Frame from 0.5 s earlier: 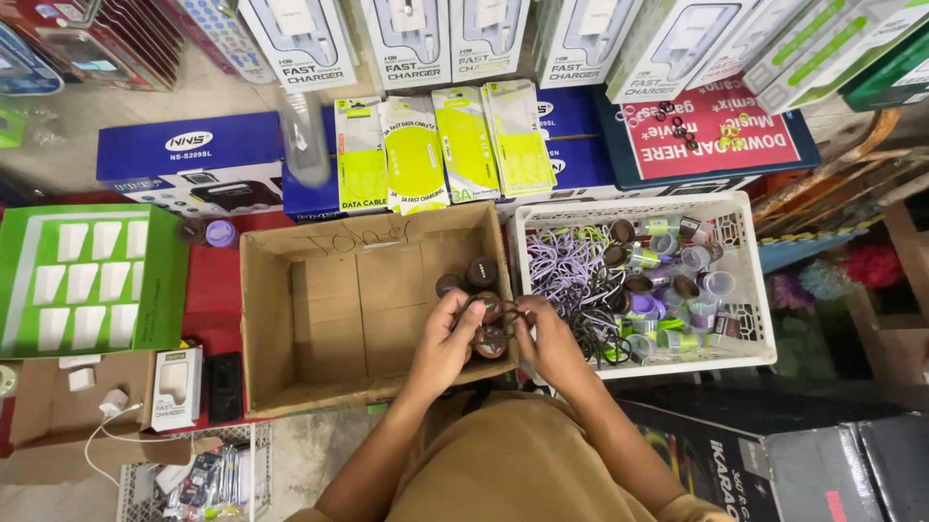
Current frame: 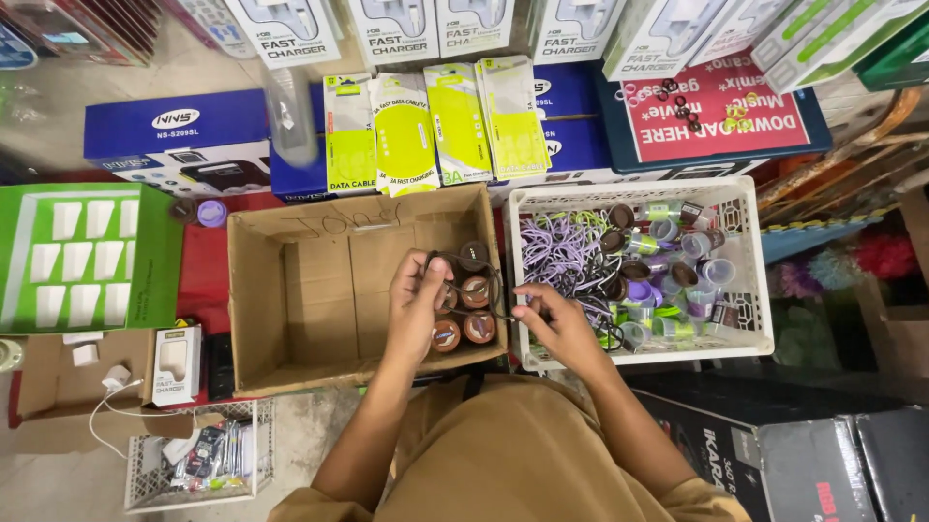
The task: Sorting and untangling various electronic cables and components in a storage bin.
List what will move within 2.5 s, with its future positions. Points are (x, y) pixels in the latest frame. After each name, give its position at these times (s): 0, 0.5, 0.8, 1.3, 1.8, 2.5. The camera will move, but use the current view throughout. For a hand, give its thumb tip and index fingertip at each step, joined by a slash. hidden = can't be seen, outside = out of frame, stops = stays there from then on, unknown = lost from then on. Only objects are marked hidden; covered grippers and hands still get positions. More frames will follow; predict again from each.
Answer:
black cable: (472, 286) (534, 282) (559, 278) (551, 263) (568, 271) (563, 288)
left hand: (437, 261)/(438, 275) (529, 267)/(532, 252) (569, 273)/(568, 254) (542, 258)/(539, 251) (560, 263)/(556, 254) (563, 277)/(563, 269)
right hand: (516, 311)/(517, 290) (560, 318)/(551, 318) (589, 307)/(584, 297) (619, 285)/(620, 275) (603, 283)/(602, 276) (579, 293)/(582, 277)

